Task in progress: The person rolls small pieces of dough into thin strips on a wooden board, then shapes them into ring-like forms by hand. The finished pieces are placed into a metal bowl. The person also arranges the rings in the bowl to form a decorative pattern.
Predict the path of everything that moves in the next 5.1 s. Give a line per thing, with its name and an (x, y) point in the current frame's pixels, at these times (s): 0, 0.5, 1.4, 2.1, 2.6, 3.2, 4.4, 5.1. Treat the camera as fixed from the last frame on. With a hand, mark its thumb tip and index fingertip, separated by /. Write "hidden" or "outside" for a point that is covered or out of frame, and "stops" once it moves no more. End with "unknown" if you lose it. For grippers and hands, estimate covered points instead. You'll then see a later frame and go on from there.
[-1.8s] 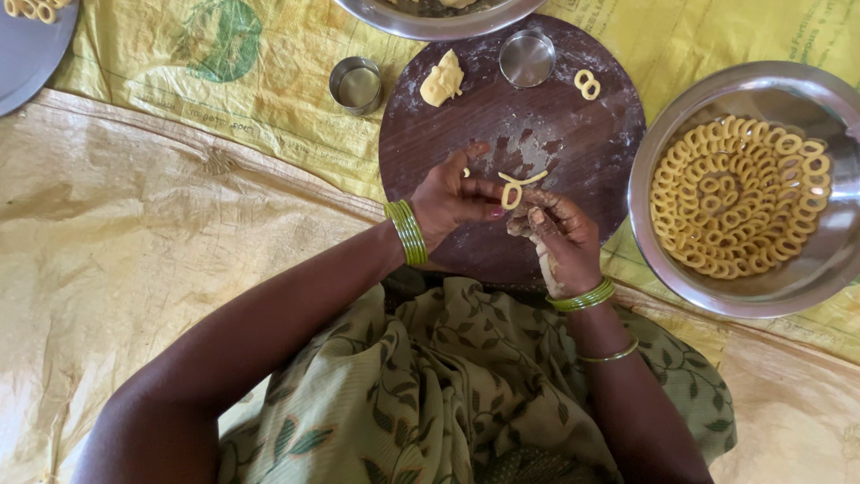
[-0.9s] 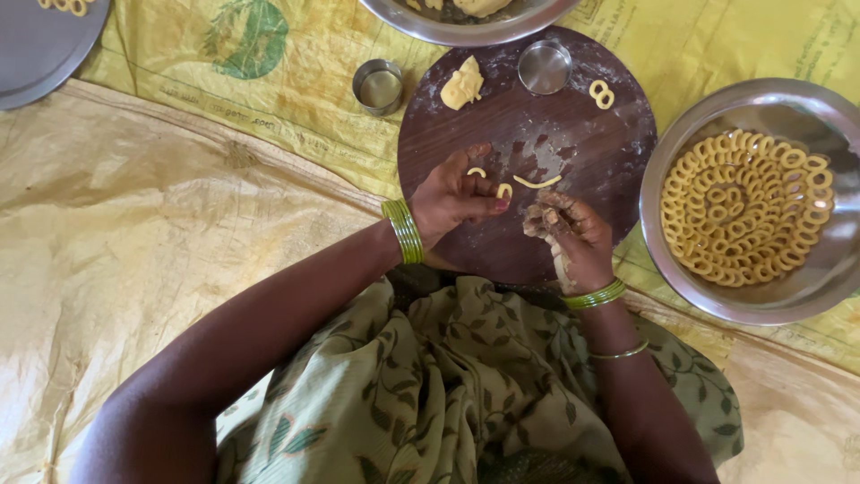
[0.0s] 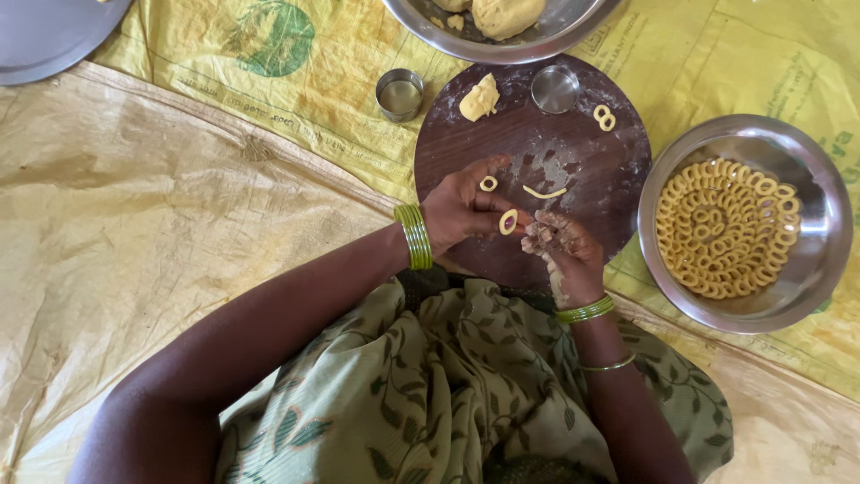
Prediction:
small yellow dough ring: (508, 222) (511, 221) (519, 227) (472, 188) (479, 183) stops
thin yellow dough strip / ring: (544, 195) (544, 195) (544, 195) (544, 195) (526, 191) (514, 230) stops
left hand: (506, 219)/(503, 159) (509, 225)/(529, 203) (512, 225)/(513, 228) (473, 203)/(469, 203) (463, 257)/(467, 256) (493, 231)/(496, 217) (509, 225)/(520, 185) (506, 222)/(506, 161)
right hand: (543, 234)/(541, 215) (543, 233)/(541, 215) (539, 237)/(535, 217) (566, 214)/(570, 196) (523, 200)/(529, 191) (536, 226)/(526, 214) (523, 237)/(524, 223) (524, 235)/(524, 224)

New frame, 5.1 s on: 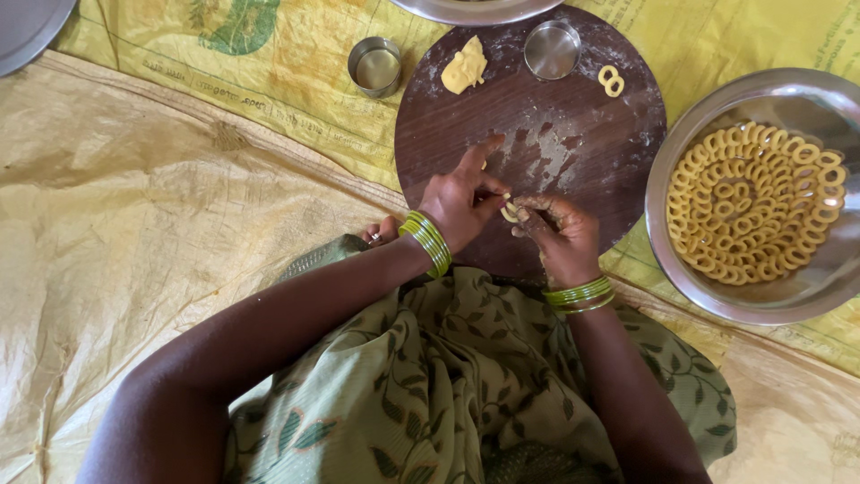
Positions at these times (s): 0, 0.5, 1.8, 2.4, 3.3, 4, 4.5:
thin yellow dough strip / ring: (511, 211) (512, 211) (503, 209) (510, 190) (514, 188) stops
left hand: (502, 199)/(500, 132) (506, 203)/(512, 129) (495, 204)/(494, 131) (492, 189)/(483, 145) (504, 187)/(485, 145) (506, 194)/(485, 146) (515, 194)/(487, 137)
right hand: (522, 211)/(522, 199) (520, 211)/(524, 194) (515, 211)/(515, 195) (533, 199)/(537, 173) (528, 204)/(525, 179) (523, 205)/(527, 191) (522, 209)/(522, 195)

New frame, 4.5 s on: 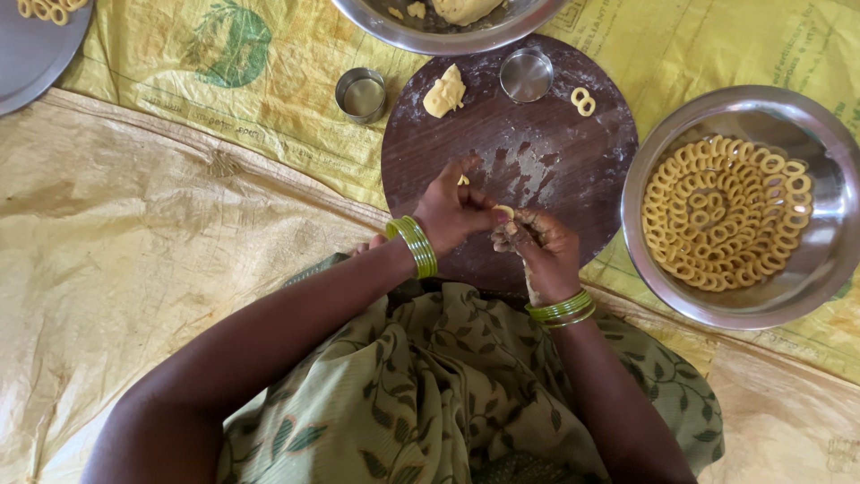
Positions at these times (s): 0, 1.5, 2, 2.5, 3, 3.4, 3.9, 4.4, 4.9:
thin yellow dough strip / ring: (504, 212) (506, 199) (512, 230) (504, 239) (504, 234) (504, 235) (501, 226) (499, 225) (505, 228)
left hand: (502, 213)/(474, 160) (494, 205)/(467, 151) (501, 224)/(489, 163) (500, 229)/(476, 167) (493, 229)/(475, 163) (500, 234)/(486, 158) (500, 232)/(481, 162) (499, 221)/(484, 157) (499, 226)/(505, 219)
right hand: (510, 227)/(510, 213) (525, 218)/(521, 205) (517, 231)/(514, 212) (511, 241)/(511, 221) (514, 234)/(512, 215) (515, 227)/(515, 210) (535, 220)/(534, 201) stops

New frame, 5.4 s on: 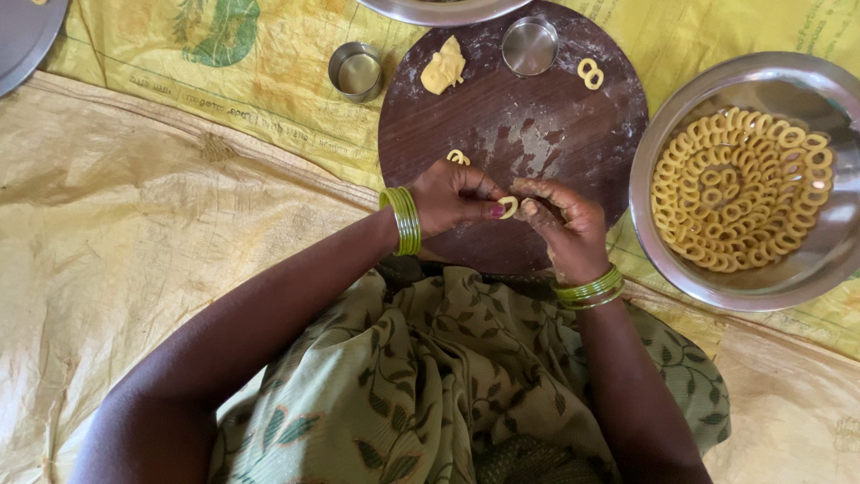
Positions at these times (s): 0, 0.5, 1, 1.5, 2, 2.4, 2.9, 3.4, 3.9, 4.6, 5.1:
thin yellow dough strip / ring: (507, 207) (507, 209) (505, 211) (506, 207) (499, 203) (509, 203) (506, 197) (505, 198) (514, 196) (502, 206) (489, 209)
left hand: (499, 211)/(502, 203) (502, 201)/(501, 210) (503, 205)/(504, 210) (503, 198)/(506, 210) (498, 204)/(499, 201) (502, 206)/(502, 202) (502, 200)/(499, 201) (501, 197)/(502, 194) (506, 203)/(509, 201) (505, 196)/(502, 201) (484, 164)/(508, 181)
right hand: (524, 206)/(524, 184) (517, 211)/(515, 194) (515, 209)/(513, 192) (516, 208)/(518, 190) (529, 197)/(529, 174) (535, 194)/(536, 171) (532, 201)/(530, 175) (520, 206)/(520, 183) (523, 206)/(522, 185) (517, 208)/(518, 190) (540, 192)/(540, 177)

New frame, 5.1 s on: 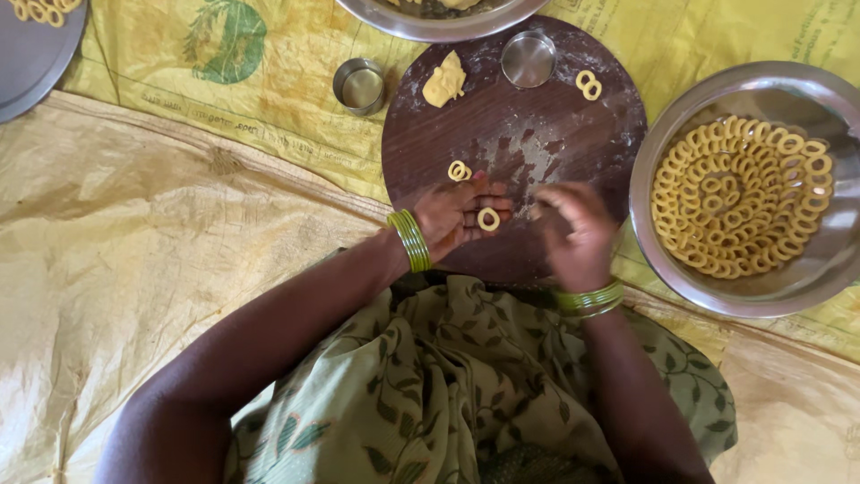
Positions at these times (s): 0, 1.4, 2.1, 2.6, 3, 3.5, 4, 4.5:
small yellow dough ring: (457, 171) (457, 171) (457, 171) (462, 196) (466, 215) (471, 237) (453, 277) (449, 286)
small yellow dough ring: (464, 173) (464, 173) (464, 173) (467, 199) (470, 219) (472, 241) (447, 282) (449, 287)
thin yellow dough strip / ring: (488, 219) (461, 250) (506, 225) (505, 234) (502, 236) (478, 255) (457, 271) hidden
steel bowl of arranged dough rings: (757, 188) (757, 188) (757, 188) (757, 188) (757, 188) (757, 188) (780, 187) (766, 188)
left hand: (482, 175)/(506, 191) (433, 205)/(469, 221) (458, 189)/(467, 170) (462, 190)/(491, 174) (447, 178)/(477, 159) (465, 199)/(480, 213) (467, 243)/(475, 260) (469, 270)/(475, 269)
right hand: (538, 201)/(537, 187) (496, 242)/(473, 233) (528, 195)/(498, 197) (524, 203)/(504, 198) (481, 236)/(483, 201) (465, 256)/(472, 202) (830, 251)/outside (802, 273)/(781, 282)

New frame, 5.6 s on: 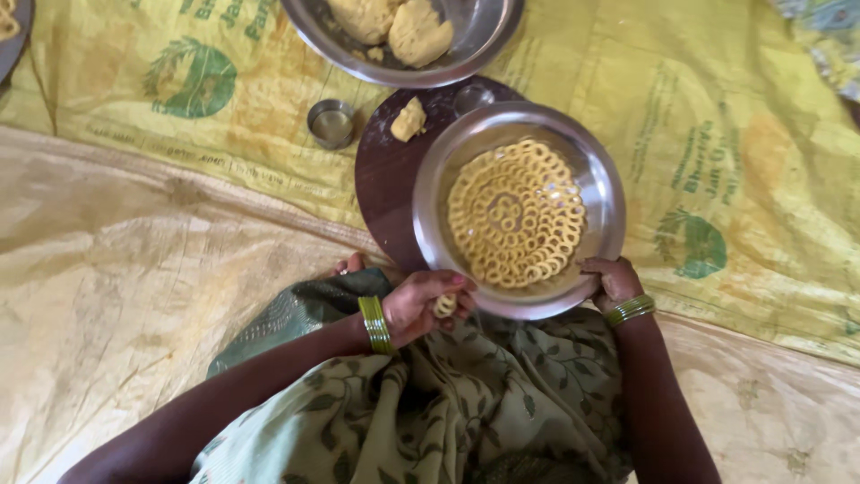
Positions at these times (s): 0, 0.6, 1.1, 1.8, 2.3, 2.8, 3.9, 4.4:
small yellow dough ring: (445, 304) (441, 266) (458, 271) (479, 277) (485, 275) (548, 256) (533, 255) (494, 269)
small yellow dough ring: (442, 309) (441, 278) (458, 280) (479, 282) (485, 279) (548, 263) (534, 263) (496, 277)
thin yellow dough strip / ring: (447, 298) (442, 264) (458, 269) (479, 275) (485, 271) (475, 274) (488, 307) hidden
steel bowl of arranged dough rings: (519, 210) (477, 248) stops
left hand: (458, 279)/(472, 289) (412, 241)/(458, 239) (498, 296)/(507, 252) (469, 274)/(475, 253) (482, 270)/(475, 259) (475, 270)/(472, 264) (475, 319)/(475, 313) (489, 272)/(490, 251)
right hand: (584, 259)/(581, 256) (612, 228)/(609, 222) (510, 275)/(495, 262) (520, 241)/(474, 245) (508, 253)/(478, 250) (566, 246)/(545, 247) (541, 251)/(530, 240) (532, 248)/(494, 241)

